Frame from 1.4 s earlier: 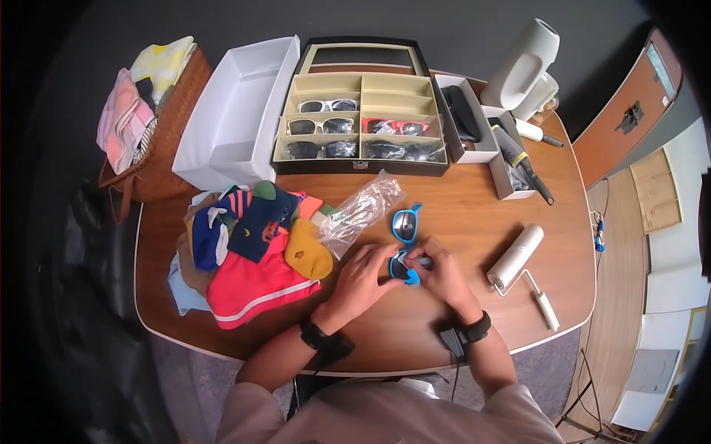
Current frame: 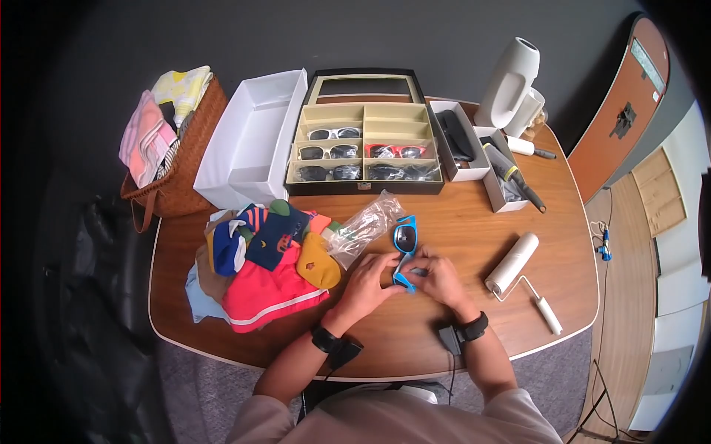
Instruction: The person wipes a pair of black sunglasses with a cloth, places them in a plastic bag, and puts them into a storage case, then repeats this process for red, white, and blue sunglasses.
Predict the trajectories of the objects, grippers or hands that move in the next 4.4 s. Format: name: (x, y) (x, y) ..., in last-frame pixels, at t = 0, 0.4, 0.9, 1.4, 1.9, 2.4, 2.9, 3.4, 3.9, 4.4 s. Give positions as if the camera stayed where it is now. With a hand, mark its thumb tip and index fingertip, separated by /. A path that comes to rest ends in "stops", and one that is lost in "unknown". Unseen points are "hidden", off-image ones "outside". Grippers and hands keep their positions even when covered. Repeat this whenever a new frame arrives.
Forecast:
blue sunglasses: (404, 254) (405, 254) (407, 254) (407, 253) (407, 254) (417, 257) (419, 228) (427, 239) (433, 242) (437, 242)
light blue cleaning cloth: (416, 269) (414, 266) (413, 265) (413, 265) (413, 269) (428, 249) (438, 254) (426, 267) (424, 267) (418, 271)
left hand: (401, 289)/(399, 253) (402, 288)/(399, 255) (403, 289)/(400, 255) (402, 289)/(399, 255) (402, 289)/(401, 256) (422, 293)/(421, 274) (391, 260)/(397, 253) (405, 280)/(401, 273) (403, 282)/(400, 274) (399, 279)/(397, 272)
right hand: (406, 277)/(405, 269) (407, 273)/(407, 267) (408, 272)/(407, 267) (408, 272)/(407, 268) (409, 274)/(408, 270) (433, 242)/(432, 241) (442, 245)/(440, 242) (421, 264)/(423, 255) (421, 262)/(422, 258) (411, 277)/(412, 263)

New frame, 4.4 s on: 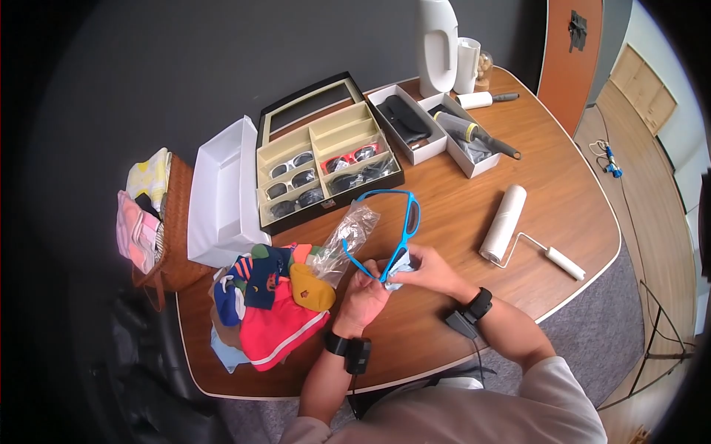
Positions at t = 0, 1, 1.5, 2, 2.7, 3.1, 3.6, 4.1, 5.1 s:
blue sunglasses: (403, 235) (422, 254) (414, 254) (415, 255) (416, 255) (410, 243) (405, 282) (380, 283) (393, 287)
light blue cleaning cloth: (397, 269) (438, 234) (424, 249) (426, 247) (427, 247) (420, 241) (405, 268) (394, 264) (401, 280)
left hand: (377, 283)/(375, 277) (392, 298)/(390, 291) (389, 297)/(387, 292) (388, 299)/(387, 293) (389, 297)/(387, 291) (407, 284)/(404, 279) (385, 267)/(386, 250) (367, 259)/(372, 255) (384, 266)/(380, 258)
right hand: (390, 277)/(390, 262) (432, 226)/(425, 230) (421, 249)/(404, 248) (425, 241)/(412, 246) (426, 239)/(410, 243) (410, 235)/(411, 245) (396, 262)/(402, 275) (394, 265)/(397, 260) (393, 272)/(402, 262)

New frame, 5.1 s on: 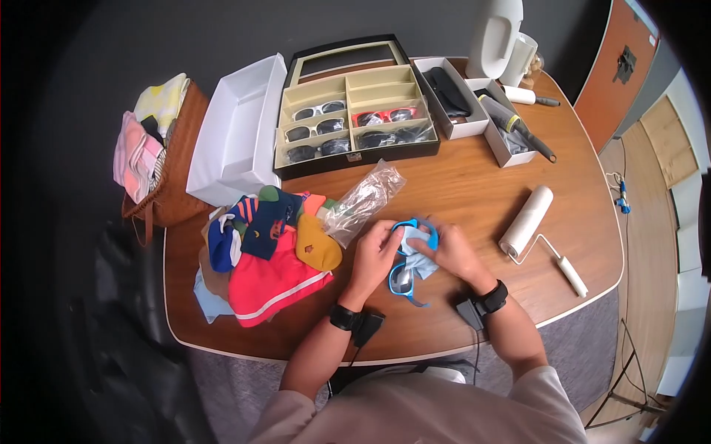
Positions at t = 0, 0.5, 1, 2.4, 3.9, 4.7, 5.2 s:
blue sunglasses: (407, 260) (402, 266) (404, 261) (417, 257) (415, 258) (413, 265) (390, 260)
left hand: (402, 235)/(399, 225) (410, 243)/(409, 239) (406, 240)/(408, 232) (411, 246)/(415, 227) (414, 250)/(417, 228) (414, 244)/(417, 231) (394, 226)/(396, 225)
right hand: (412, 244)/(422, 235) (410, 233)/(426, 237) (413, 236)/(423, 234) (415, 231)/(422, 209) (416, 241)/(420, 221) (413, 249)/(418, 222) (434, 263)/(430, 242)

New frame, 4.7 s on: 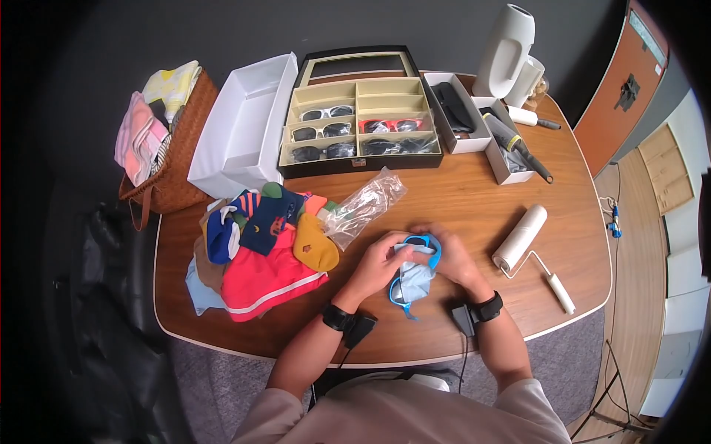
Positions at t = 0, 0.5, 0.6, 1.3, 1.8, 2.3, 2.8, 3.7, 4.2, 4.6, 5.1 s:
blue sunglasses: (409, 272) (386, 266) (383, 265) (383, 263) (388, 256) (395, 260) (401, 267) (424, 277) (429, 269) (426, 270) (418, 278)
light blue cleaning cloth: (413, 273) (415, 263) (416, 263) (425, 247) (470, 228) (422, 247) (406, 249) (410, 261) (409, 259) (415, 258) (413, 263)
left hand: (412, 251)/(415, 240) (393, 233)/(395, 232) (391, 232)/(393, 229) (391, 229)/(391, 221) (391, 241)/(387, 221) (390, 237)/(385, 225) (395, 238)/(392, 225) (394, 242)/(405, 226) (401, 242)/(402, 244) (393, 235)/(403, 238) (406, 248)/(402, 243)
right hand: (410, 256)/(416, 231) (429, 271)/(426, 251) (431, 267)/(429, 255) (446, 224)/(449, 224) (485, 207)/(488, 211) (425, 238)/(421, 232) (423, 237)/(418, 230) (427, 243)/(419, 235) (416, 245)/(417, 233) (417, 243)/(420, 232) (409, 258)/(408, 239)

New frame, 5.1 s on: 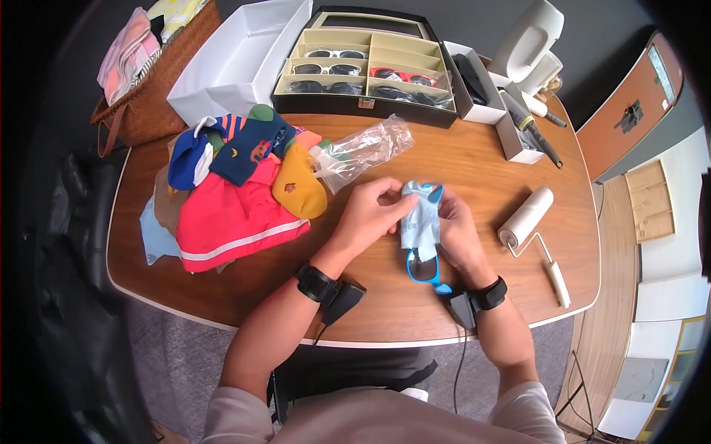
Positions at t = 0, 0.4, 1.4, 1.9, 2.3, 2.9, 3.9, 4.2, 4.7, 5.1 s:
blue sunglasses: (423, 239) (414, 231) (416, 225) (424, 226) (431, 233) (426, 231) (417, 223) stops
light blue cleaning cloth: (420, 220) (408, 211) (411, 205) (417, 208) (424, 212) (419, 211) (414, 202) (419, 207) stops
left hand: (415, 199)/(409, 194) (406, 191)/(398, 186) (403, 181)/(397, 185) (412, 193)/(406, 188) (420, 203)/(417, 199) (413, 196)/(411, 194) (412, 188)/(407, 192) (416, 197)/(414, 192) (413, 200)/(410, 192) (410, 198)/(408, 197)
right hand: (416, 212)/(415, 192) (415, 208)/(407, 188) (412, 204)/(402, 198) (422, 197)/(409, 199) (430, 189)/(413, 201) (426, 192)/(419, 193) (425, 190)/(415, 195) (434, 185)/(426, 184) (425, 194)/(424, 199) (424, 194)/(422, 204)

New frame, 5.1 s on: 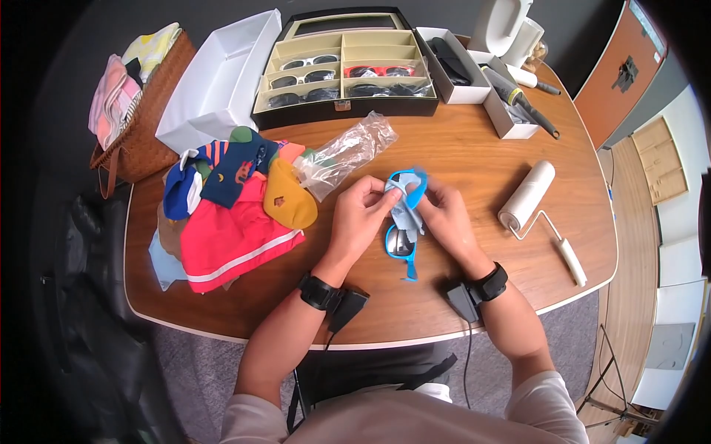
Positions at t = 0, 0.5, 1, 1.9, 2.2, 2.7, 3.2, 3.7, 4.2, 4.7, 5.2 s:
right hand: (410, 188)/(410, 198) (411, 185)/(416, 177) (412, 186)/(418, 172) (417, 185)/(424, 167) (414, 182)/(415, 174) (413, 179)/(410, 192) (415, 181)/(409, 184) (406, 187)/(401, 188) stops

